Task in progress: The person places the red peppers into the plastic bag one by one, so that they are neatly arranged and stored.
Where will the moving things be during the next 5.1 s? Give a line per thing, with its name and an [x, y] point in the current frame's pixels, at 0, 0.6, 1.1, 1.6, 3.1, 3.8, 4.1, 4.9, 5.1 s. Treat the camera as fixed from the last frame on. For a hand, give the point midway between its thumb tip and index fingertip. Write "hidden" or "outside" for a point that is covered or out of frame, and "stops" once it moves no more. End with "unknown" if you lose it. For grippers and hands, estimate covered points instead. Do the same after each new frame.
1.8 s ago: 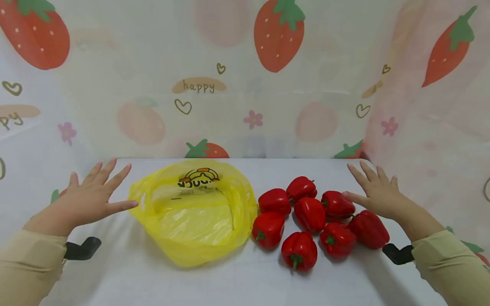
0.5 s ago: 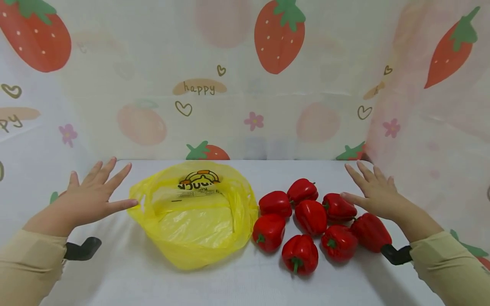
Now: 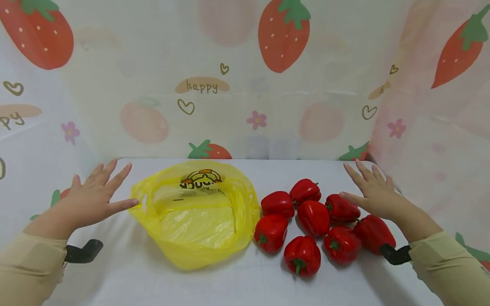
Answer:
left hand: [138, 181] [135, 182] [132, 186] [138, 199] [151, 205] stops

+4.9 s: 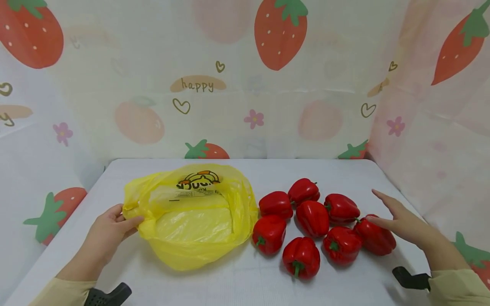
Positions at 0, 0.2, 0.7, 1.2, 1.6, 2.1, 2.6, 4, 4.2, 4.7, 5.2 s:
red bell pepper: [375, 235] [375, 235] [375, 235] [374, 234] [374, 232] [374, 230] [375, 227] [368, 198] [359, 191] [329, 177] [302, 166]
right hand: [358, 201] [361, 205] [362, 218] [361, 223] [362, 226] [363, 223] [365, 218] [361, 194] [353, 187] [325, 173] [299, 163]

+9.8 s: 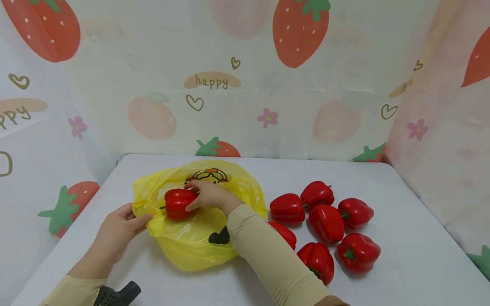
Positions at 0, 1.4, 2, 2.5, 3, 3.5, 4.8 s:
red bell pepper: [317, 263] [317, 263] [317, 263] [317, 263] [317, 263] [317, 263] [328, 275]
right hand: [185, 195] [201, 187] [225, 174] [256, 175] [290, 194] [308, 220] [314, 250]

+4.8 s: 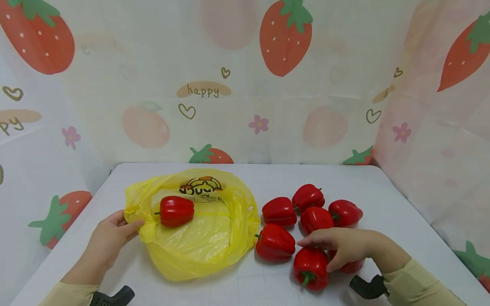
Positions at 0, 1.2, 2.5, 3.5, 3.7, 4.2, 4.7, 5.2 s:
red bell pepper: [311, 268] [305, 272] [296, 264] [297, 264] [299, 256] [300, 239] [287, 223] [258, 204]
right hand: [305, 250] [299, 259] [291, 252] [292, 249] [294, 242] [295, 229] [284, 214] [257, 198]

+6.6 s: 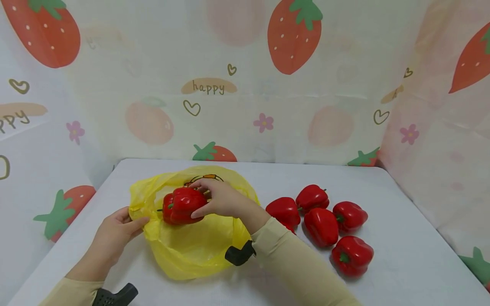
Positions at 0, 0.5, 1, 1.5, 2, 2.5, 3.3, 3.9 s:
red bell pepper: [188, 206] [181, 213] [179, 214] [176, 214] [174, 217] stops
right hand: [191, 199] [184, 206] [182, 207] [178, 206] [177, 210] [177, 214] [181, 212] [186, 201]

